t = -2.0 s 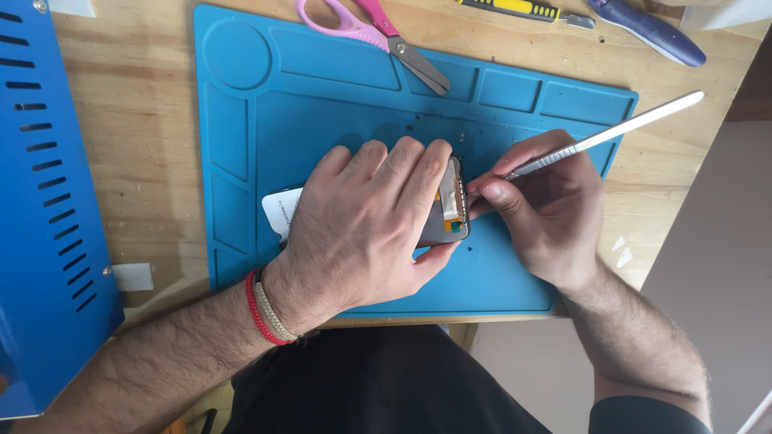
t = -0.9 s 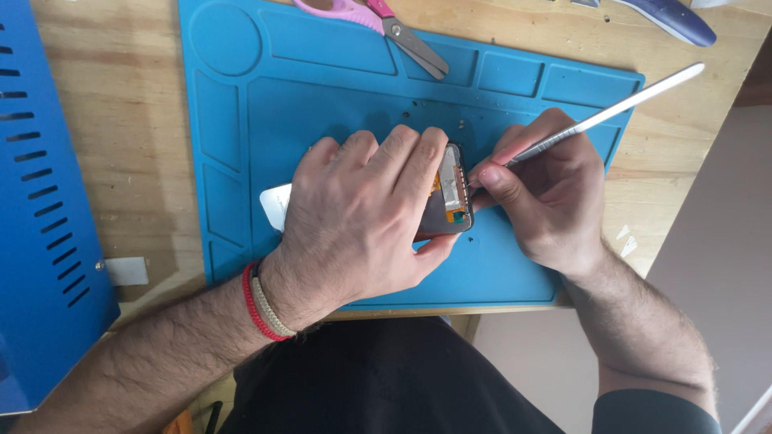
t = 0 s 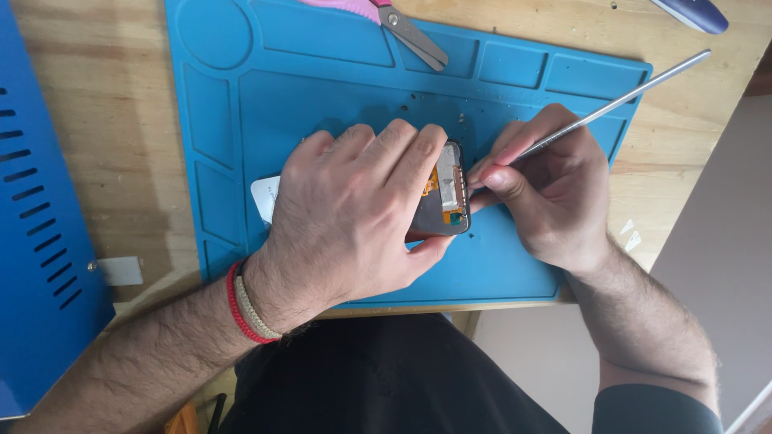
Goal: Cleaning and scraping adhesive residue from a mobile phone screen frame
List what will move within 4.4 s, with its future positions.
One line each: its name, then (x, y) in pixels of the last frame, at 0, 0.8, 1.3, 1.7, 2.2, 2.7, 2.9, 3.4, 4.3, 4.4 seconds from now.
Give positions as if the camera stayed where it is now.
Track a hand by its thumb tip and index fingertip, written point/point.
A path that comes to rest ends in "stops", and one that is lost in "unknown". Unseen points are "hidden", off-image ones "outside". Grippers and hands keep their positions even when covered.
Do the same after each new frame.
left hand: (442, 225)/(430, 139) (451, 216)/(428, 138) (458, 216)/(429, 135) (459, 214)/(423, 132) (457, 211)/(423, 129) (473, 207)/(425, 133) (461, 208)/(421, 131) (452, 214)/(425, 133) stops
right hand: (487, 169)/(507, 158) (485, 170)/(506, 159) (493, 165)/(513, 157) (483, 181)/(498, 167) (478, 188)/(496, 174) (483, 178)/(502, 161) (479, 190)/(495, 172) (480, 169)/(501, 155) (484, 175)/(501, 161) (481, 169)/(501, 158)

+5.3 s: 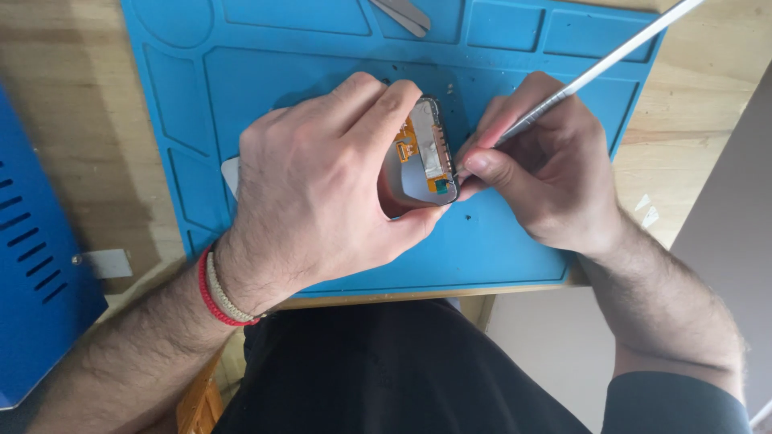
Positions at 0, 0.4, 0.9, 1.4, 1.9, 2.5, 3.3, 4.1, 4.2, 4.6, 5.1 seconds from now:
phone screen with orange flex cable: (341, 170) (345, 168) (340, 169) (342, 164) (404, 206) (416, 229) (415, 227) (415, 222) (414, 223) (418, 226) (395, 239)
metal scalpel: (583, 81) (577, 84) (565, 91) (580, 77) (607, 70) (611, 78) (615, 77) (630, 74) (638, 77) (631, 83) (594, 88)
left hand: (465, 190)/(406, 102) (444, 188)/(409, 102) (458, 194)/(406, 104) (458, 231)/(406, 76) (445, 172)/(407, 145) (464, 199)/(397, 178) (465, 188)/(394, 164) (479, 188)/(434, 182) (473, 186)/(424, 183) (475, 194)/(426, 193) (466, 211)/(421, 207)
right hand: (471, 158)/(490, 140) (473, 155)/(495, 139) (467, 178)/(486, 161) (477, 154)/(498, 137) (517, 150)/(529, 133) (518, 162)/(534, 143) (522, 159)/(537, 138) (516, 148)/(544, 116) (515, 147)/(543, 132) (508, 150)/(534, 131) (487, 164)/(503, 146)

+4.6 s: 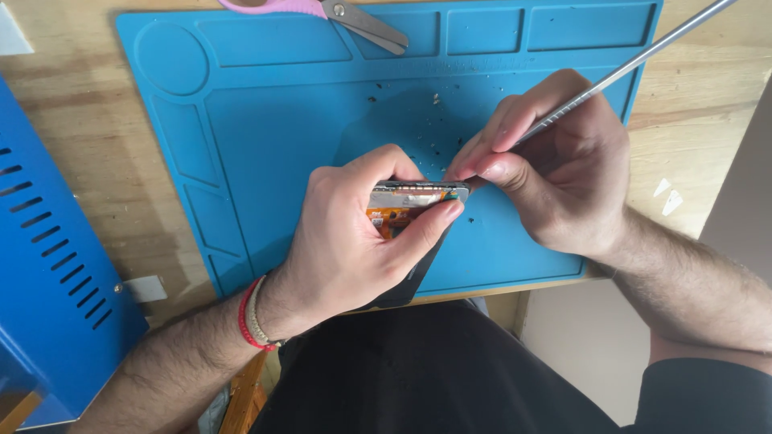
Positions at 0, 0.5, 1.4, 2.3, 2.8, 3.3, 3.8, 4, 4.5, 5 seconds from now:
phone screen with orange flex cable: (408, 241) (390, 254) (387, 256) (393, 260) (391, 261) (386, 264) (377, 264) (392, 271) (386, 247) (387, 236)
metal scalpel: (598, 87) (565, 93) (559, 104) (548, 109) (543, 112) (537, 115) (551, 122) (548, 108) (554, 110) (559, 104)
left hand: (459, 206)/(412, 209) (456, 221)/(412, 221) (455, 227)/(412, 221) (463, 232)/(423, 223) (462, 232)/(420, 223) (458, 239)/(421, 227) (454, 241)/(410, 231) (468, 256)/(425, 244) (452, 217)/(405, 214) (447, 202)/(398, 203)
right hand: (486, 162)/(511, 141) (469, 176)/(485, 156) (481, 184)/(488, 164) (464, 180)/(479, 164) (458, 184)/(476, 167) (459, 190)/(472, 174) (473, 198)/(485, 184) (474, 168)/(493, 149) (468, 182)/(489, 160) (482, 162)/(505, 142)

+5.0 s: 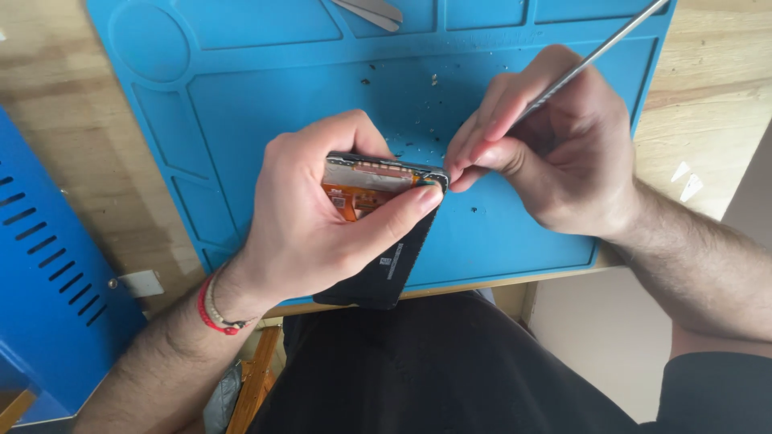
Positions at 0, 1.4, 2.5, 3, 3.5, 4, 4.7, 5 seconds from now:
metal scalpel: (562, 81) (474, 190) (633, 41) (609, 87) (604, 98) (610, 120) (608, 122) (608, 109)
left hand: (439, 192)/(388, 194) (440, 218)/(435, 175) (444, 208)/(430, 170) (445, 199)/(413, 175) (445, 193)/(401, 189) (442, 185)/(391, 187) (447, 194)/(397, 191) (446, 191)/(398, 191)
right hand: (478, 148)/(503, 125) (463, 196)/(460, 192) (656, 21)/(565, 59) (507, 159)/(510, 147) (495, 154)/(531, 127) (492, 152)/(525, 129) (482, 158)/(504, 143) (487, 155)/(501, 144)

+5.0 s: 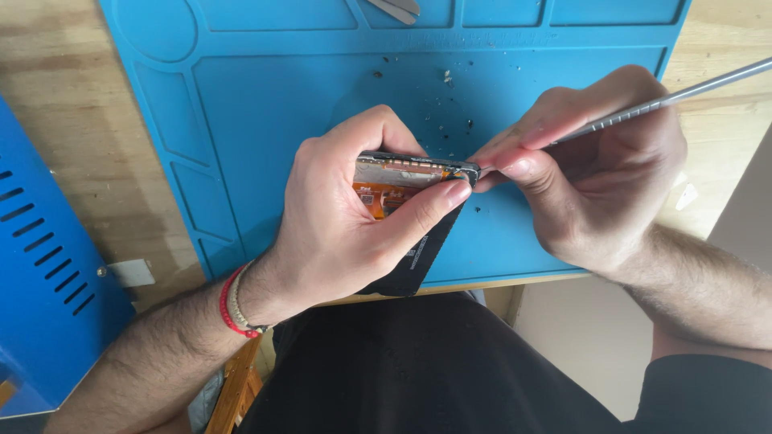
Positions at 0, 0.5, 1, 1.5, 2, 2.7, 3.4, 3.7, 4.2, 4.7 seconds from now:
phone screen with orange flex cable: (405, 222) (397, 216) (404, 219) (405, 221) (399, 229) (400, 242) stops
metal scalpel: (633, 112) (626, 131) (637, 101) (634, 99) (634, 87) (585, 90) (592, 116) (593, 114) (594, 100) (586, 81)
left hand: (464, 188)/(414, 186) (459, 171)/(396, 179) (469, 183)/(408, 185) (470, 187)/(419, 187) (475, 208)/(423, 193) (477, 237)/(444, 72) (476, 237)/(449, 77) (473, 237)/(453, 78) (476, 242)/(454, 82) (475, 243)/(452, 78)
right hand: (508, 153)/(521, 144) (492, 169)/(500, 169) (503, 149)/(541, 125) (506, 149)/(538, 128) (503, 148)/(545, 122) (455, 170)/(469, 142) (457, 170)/(458, 167) (460, 174)/(457, 171) (456, 167)/(466, 160) (467, 151)/(483, 132)

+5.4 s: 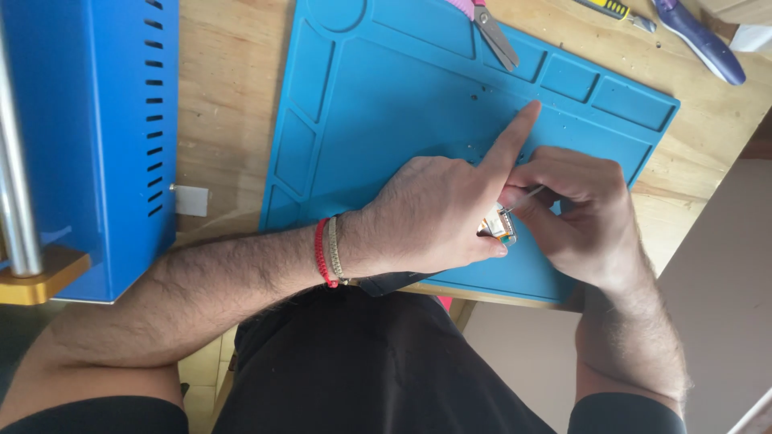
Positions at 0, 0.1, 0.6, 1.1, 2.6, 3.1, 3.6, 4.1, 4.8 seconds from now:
phone screen with orange flex cable: (432, 244) (428, 241) (450, 245) (456, 241) (459, 221) (480, 226) (480, 223) (471, 216) (454, 226)
metal scalpel: (533, 192) (523, 185) (633, 106) (639, 151) (561, 212) (700, 133) (643, 152) (625, 133) (615, 158)
left hand: (502, 243)/(532, 113) (504, 252)/(534, 106) (534, 253)/(536, 99) (529, 232)/(543, 112) (515, 196)/(506, 187) (531, 199)/(530, 177) (537, 203)/(533, 204) (525, 199)/(524, 205) (519, 217)/(491, 229)
right hand: (502, 188)/(501, 195) (513, 180)/(507, 193) (576, 113)/(561, 114) (554, 161)/(586, 155) (521, 183)/(523, 180) (697, 110)/(609, 120) (675, 137)/(578, 182) (579, 158)/(582, 151) (544, 192)/(556, 185)

